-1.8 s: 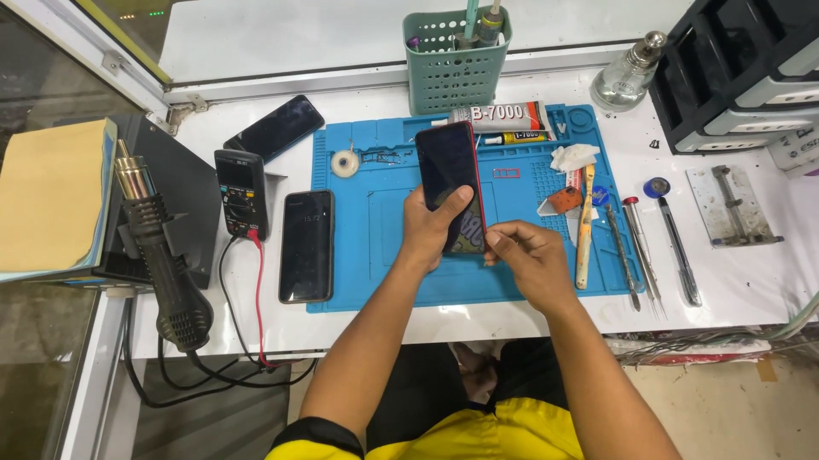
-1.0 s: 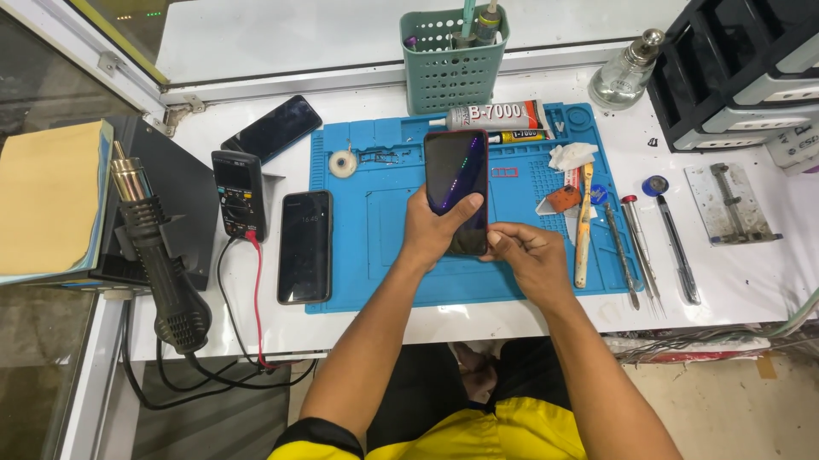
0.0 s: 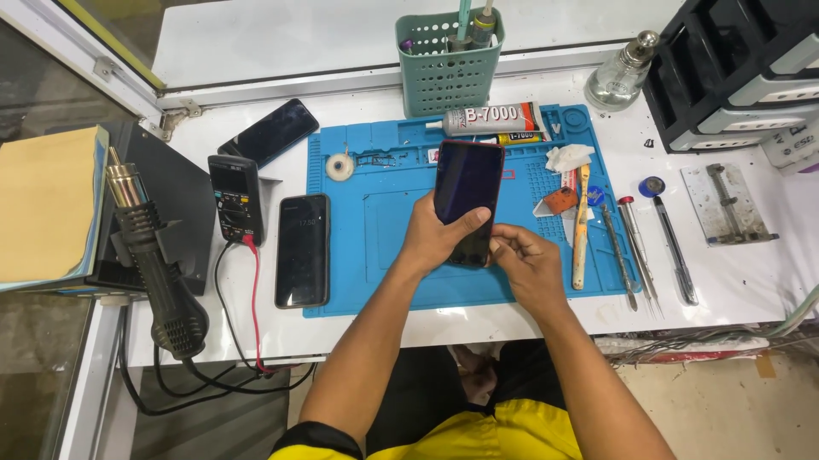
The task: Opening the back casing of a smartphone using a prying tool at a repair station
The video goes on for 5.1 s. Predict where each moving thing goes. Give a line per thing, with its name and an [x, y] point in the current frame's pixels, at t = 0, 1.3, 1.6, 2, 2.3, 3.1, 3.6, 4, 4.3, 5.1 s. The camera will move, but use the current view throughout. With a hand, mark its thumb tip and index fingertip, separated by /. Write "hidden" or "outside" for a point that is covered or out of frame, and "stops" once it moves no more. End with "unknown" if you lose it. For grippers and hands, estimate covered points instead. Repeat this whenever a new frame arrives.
smartphone with red back casing: [467, 203] [474, 211] [476, 212] [480, 217] [481, 218] [483, 219] [481, 220] [483, 227] [485, 229] [500, 191]
left hand: [487, 211]/[474, 195] [496, 218]/[483, 206] [500, 222]/[485, 211] [502, 224]/[488, 215] [506, 228]/[490, 220] [505, 232]/[489, 220] [505, 238]/[494, 219] [504, 243]/[494, 224] [503, 248]/[493, 228] [474, 211]/[469, 176]
right hand: [488, 243]/[485, 228] [498, 240]/[508, 192] [503, 236]/[512, 192] [503, 236]/[512, 192] [508, 236]/[514, 196] [511, 227]/[513, 192] [513, 212]/[528, 168] [521, 212]/[528, 178] [527, 208]/[530, 184] [556, 200]/[565, 186]

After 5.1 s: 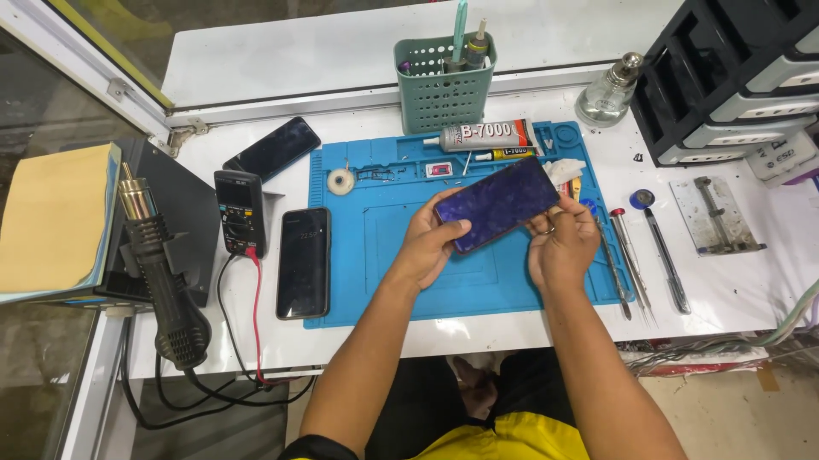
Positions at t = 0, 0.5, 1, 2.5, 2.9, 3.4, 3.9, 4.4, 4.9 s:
smartphone with red back casing: [495, 204] [479, 205] [479, 207] [443, 199] [440, 202] stops
left hand: [470, 224]/[466, 190] [456, 196]/[445, 204] [457, 197]/[446, 206] [440, 190]/[433, 179] [444, 191]/[431, 184] [445, 191]/[432, 183] [447, 191]/[434, 184] [444, 189]/[426, 178] [449, 189]/[425, 178]
right hand: [550, 213]/[559, 199] [534, 216]/[543, 187] [540, 219]/[546, 194] [467, 253]/[470, 227] [466, 256]/[464, 233] [477, 247]/[471, 225] [481, 244]/[474, 229] [481, 243]/[495, 200] [485, 247]/[494, 208]

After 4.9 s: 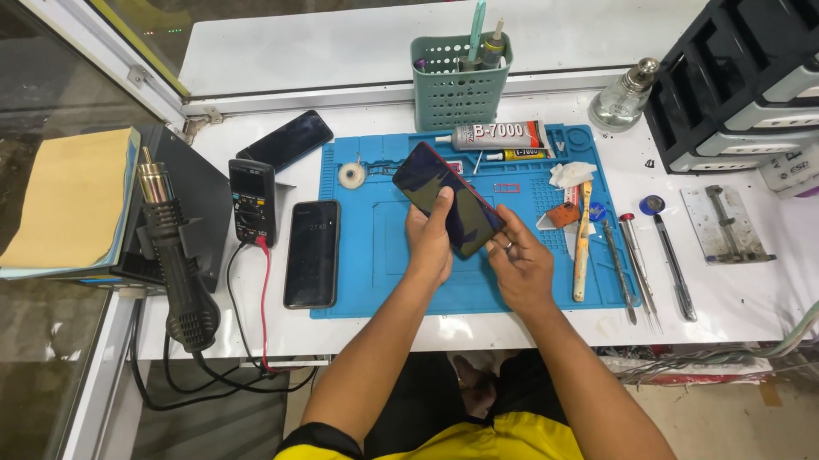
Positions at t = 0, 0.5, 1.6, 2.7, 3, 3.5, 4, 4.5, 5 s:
smartphone with red back casing: [448, 201] [450, 201] [448, 201] [448, 205] [448, 205] [461, 191] [458, 186] stops
left hand: [459, 187]/[436, 175] [459, 191]/[441, 177] [454, 190]/[442, 181] [459, 196]/[444, 188] [464, 196]/[442, 180] [485, 208]/[423, 172] [494, 231]/[428, 172] stops
right hand: [492, 246]/[503, 208] [502, 243]/[507, 209] [499, 235]/[504, 208] [494, 241]/[489, 228] [490, 251]/[485, 230] [502, 240]/[500, 220] [498, 243]/[496, 220] stops

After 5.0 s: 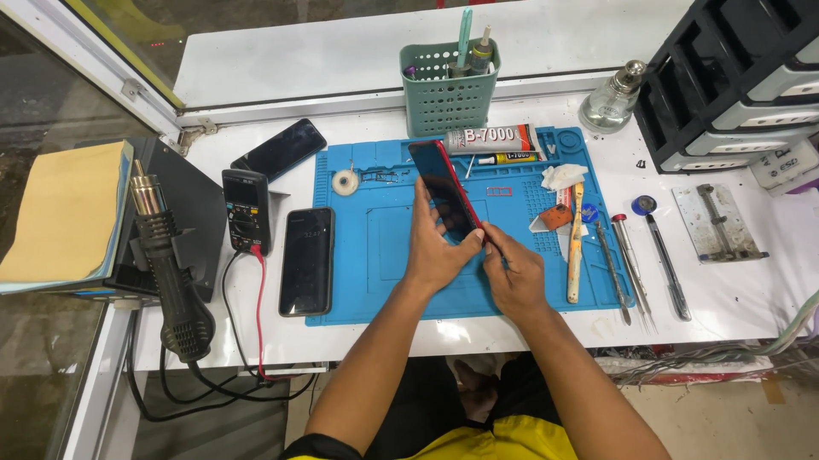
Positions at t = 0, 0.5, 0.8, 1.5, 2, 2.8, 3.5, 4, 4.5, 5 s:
smartphone with red back casing: [445, 193] [456, 190] [457, 191] [476, 195] [487, 199] [496, 206] [499, 209] [499, 211] stops
left hand: [483, 235]/[418, 178] [495, 240]/[430, 181] [491, 243]/[432, 178] [496, 257]/[456, 178] [486, 257]/[459, 181] [483, 261]/[462, 187] [481, 266]/[466, 190] stops
right hand: [491, 245]/[485, 222] [496, 244]/[492, 223] [494, 246]/[491, 226] [497, 212]/[493, 187] [504, 214]/[505, 189] [519, 210]/[524, 192] [529, 214]/[547, 181] [533, 214]/[545, 183] [535, 211]/[548, 177] [543, 214]/[548, 185]

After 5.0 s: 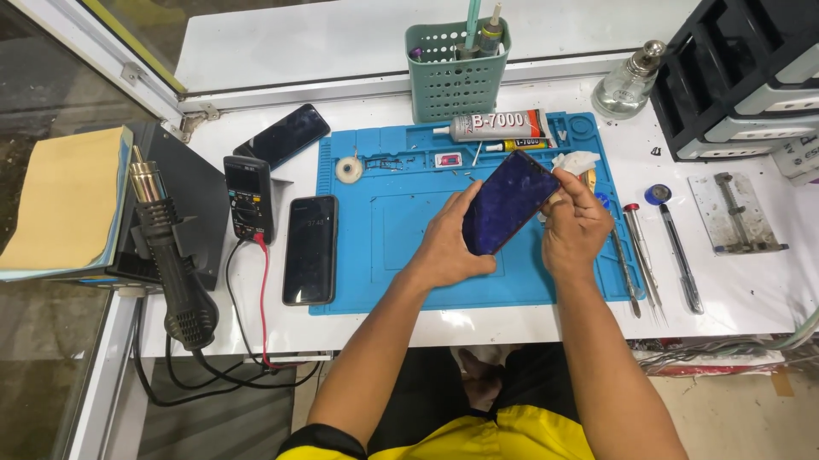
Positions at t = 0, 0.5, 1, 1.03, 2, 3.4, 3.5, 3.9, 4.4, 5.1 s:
smartphone with red back casing: [509, 203] [506, 204] [480, 197] [480, 197] [465, 195] [461, 188] [462, 188] [458, 191] [459, 193] [452, 194]
left hand: [487, 260]/[479, 180] [479, 261]/[478, 180] [449, 246]/[457, 165] [449, 246]/[458, 166] [435, 232]/[451, 163] [481, 238]/[471, 179] [481, 236]/[467, 173] [482, 221]/[465, 186] [475, 218]/[466, 191] [465, 207]/[470, 193]
right hand: [553, 202]/[559, 171] [554, 198]/[558, 173] [529, 206]/[530, 184] [527, 207]/[530, 185] [508, 216]/[507, 187] [468, 248]/[471, 195] [469, 247]/[472, 194] [468, 249]/[473, 198] [474, 248]/[473, 201] [471, 249]/[472, 205]

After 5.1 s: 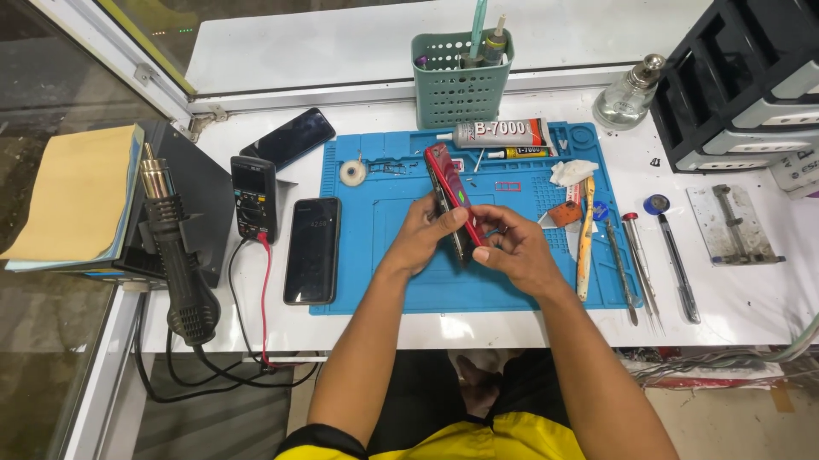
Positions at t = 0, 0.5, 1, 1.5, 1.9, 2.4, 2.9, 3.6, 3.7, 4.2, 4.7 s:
smartphone with red back casing: [453, 199] [444, 199] [432, 194] [430, 193] [472, 194] [485, 201] [482, 204] stops
left hand: [465, 212]/[470, 199] [440, 199]/[455, 184] [410, 183]/[444, 177] [441, 198]/[434, 173] [487, 230]/[450, 164] [480, 226]/[463, 170] [482, 239]/[461, 173] [475, 244]/[461, 180] stops
right hand: [471, 254]/[473, 211] [493, 231]/[474, 212] [501, 229]/[476, 214] [497, 225]/[486, 208] [530, 218]/[517, 189] [541, 218]/[532, 193] [538, 212]/[528, 188] [527, 211]/[517, 191] [527, 213]/[518, 194] [530, 215]/[524, 198] [529, 214]/[524, 197]

